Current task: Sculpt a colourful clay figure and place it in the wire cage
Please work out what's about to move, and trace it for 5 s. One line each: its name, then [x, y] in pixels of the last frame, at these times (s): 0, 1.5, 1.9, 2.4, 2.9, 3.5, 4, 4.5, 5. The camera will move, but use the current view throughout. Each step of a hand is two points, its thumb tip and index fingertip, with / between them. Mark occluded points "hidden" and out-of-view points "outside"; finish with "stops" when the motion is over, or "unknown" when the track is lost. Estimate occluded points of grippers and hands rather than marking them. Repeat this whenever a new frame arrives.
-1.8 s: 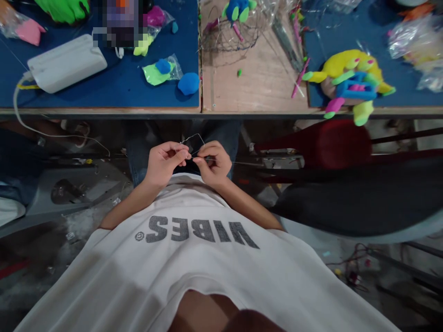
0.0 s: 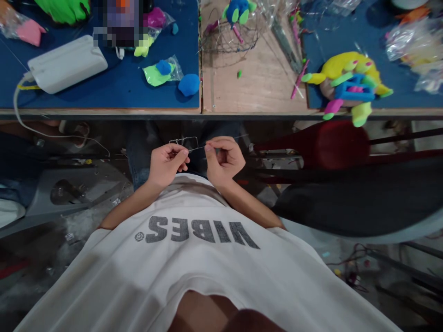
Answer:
small bent silver wire frame: [186, 145] [198, 161] [194, 156] [192, 151] stops
left hand: [193, 150]/[187, 156] [205, 171]/[196, 175] [198, 165]/[190, 170] [194, 158]/[191, 161] [193, 157]/[192, 156] [191, 150]/[190, 154] [186, 151]/[189, 154] [190, 148]/[189, 154] [196, 148]/[191, 151]
right hand: [210, 148]/[210, 149] [200, 156]/[193, 150] [197, 155]/[193, 157] [195, 158]/[191, 159] [196, 153]/[195, 159] [197, 156]/[193, 157] [196, 156]/[192, 159] [196, 153]/[197, 159] [202, 147]/[201, 153]

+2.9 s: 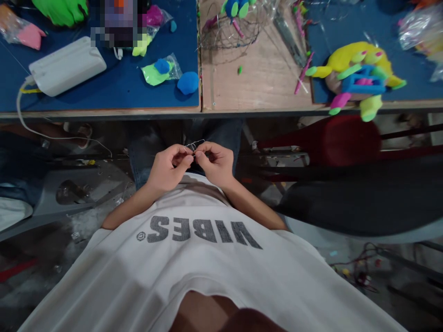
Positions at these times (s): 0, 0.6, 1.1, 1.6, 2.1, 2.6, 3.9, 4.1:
small bent silver wire frame: [194, 148] [193, 150] [191, 150] [192, 150] [191, 150] [192, 147] [198, 158] [196, 157]
left hand: [193, 156]/[192, 155] [191, 149]/[190, 153] [186, 150]/[189, 153] [189, 147]/[189, 153] [195, 147]/[191, 151] [197, 150]/[189, 147] [201, 166]/[197, 171] [201, 164]/[197, 169]
right hand: [196, 152]/[194, 158] [197, 155]/[193, 156] [196, 155]/[192, 158] [195, 152]/[197, 158] [201, 146]/[201, 151] [200, 153]/[196, 154] [208, 159]/[206, 161] [206, 158]/[205, 160]

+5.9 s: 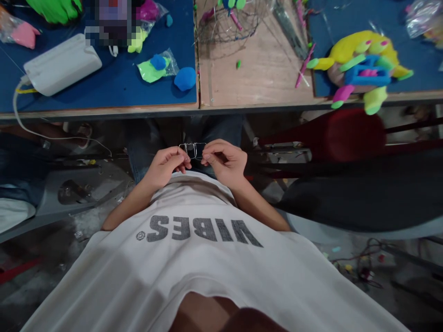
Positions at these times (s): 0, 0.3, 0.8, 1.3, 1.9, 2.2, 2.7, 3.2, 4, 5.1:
small bent silver wire frame: [192, 151] [194, 151] [195, 153] [193, 155] [193, 153] [194, 152] [191, 154] [189, 148] [192, 142] [193, 146]
left hand: [190, 157]/[188, 163] [191, 166]/[189, 162] [197, 163]/[189, 166] [194, 167]/[190, 168] [199, 159]/[195, 157] [199, 158]/[195, 161] [198, 163]/[193, 166] [193, 148]/[190, 149] [192, 145]/[189, 152] [197, 150]/[186, 156]
right hand: [204, 156]/[203, 156] [206, 156]/[204, 156] [206, 157]/[203, 158] [207, 156]/[203, 159] [202, 163]/[200, 160] [204, 156]/[204, 158] [203, 158]/[200, 151] [201, 153]/[203, 157] [195, 159]/[193, 160] [202, 152]/[201, 153]

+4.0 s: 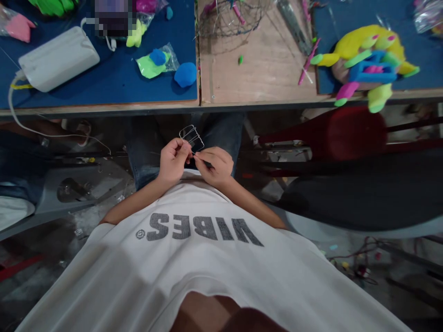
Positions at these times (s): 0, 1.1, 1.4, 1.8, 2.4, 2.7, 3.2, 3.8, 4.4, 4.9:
small bent silver wire frame: [192, 140] [193, 144] [192, 143] [200, 137] [197, 141] [194, 139] [191, 139] [167, 118] [179, 126] [176, 137]
left hand: [192, 143]/[189, 150] [197, 149]/[186, 154] [196, 147]/[187, 151] [193, 147]/[191, 143] [192, 147]/[191, 145] [193, 146]/[189, 145] [192, 145]/[186, 135] [169, 126]/[162, 116] [188, 137]/[178, 124] [187, 138]/[181, 134]
right hand: [195, 158]/[193, 159] [203, 150]/[201, 151] [199, 150]/[198, 156] [208, 145]/[205, 154] [202, 150]/[201, 158] [200, 149]/[197, 153] [198, 147]/[197, 153] [193, 92]/[191, 72] [194, 133]/[194, 139] [192, 135]/[193, 142]

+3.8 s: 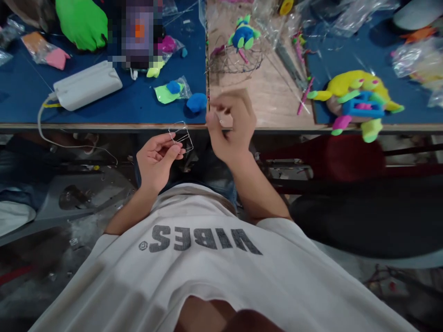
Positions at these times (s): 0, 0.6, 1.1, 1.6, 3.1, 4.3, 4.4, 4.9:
small bent silver wire frame: [181, 138] [192, 146] [188, 156] [187, 156] [193, 160] [188, 162] [190, 163] [192, 167]
left hand: [183, 146]/[175, 136] [200, 157]/[191, 144] [197, 157]/[192, 153] [203, 157]/[193, 156] [202, 169]/[197, 151] [198, 166]/[195, 162] [199, 168]/[197, 162] [196, 167]/[194, 168]
right hand: [206, 118]/[206, 102] [205, 153]/[204, 158] [204, 156]/[204, 161] [203, 158]/[203, 157] [205, 158]/[206, 157] [203, 164]/[200, 169] [203, 164]/[200, 169] [198, 162]/[200, 170]

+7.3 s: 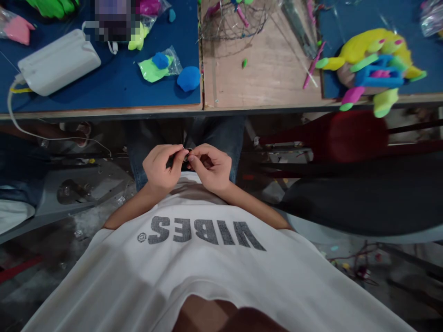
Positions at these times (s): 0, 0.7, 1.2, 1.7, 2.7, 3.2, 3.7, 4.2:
left hand: [185, 151]/[184, 149] [187, 155]/[189, 155] [183, 157]/[190, 155] [184, 152]/[184, 159] [184, 160]/[191, 159] [185, 157]/[189, 158] [187, 153]/[186, 155] [186, 150]/[185, 155]

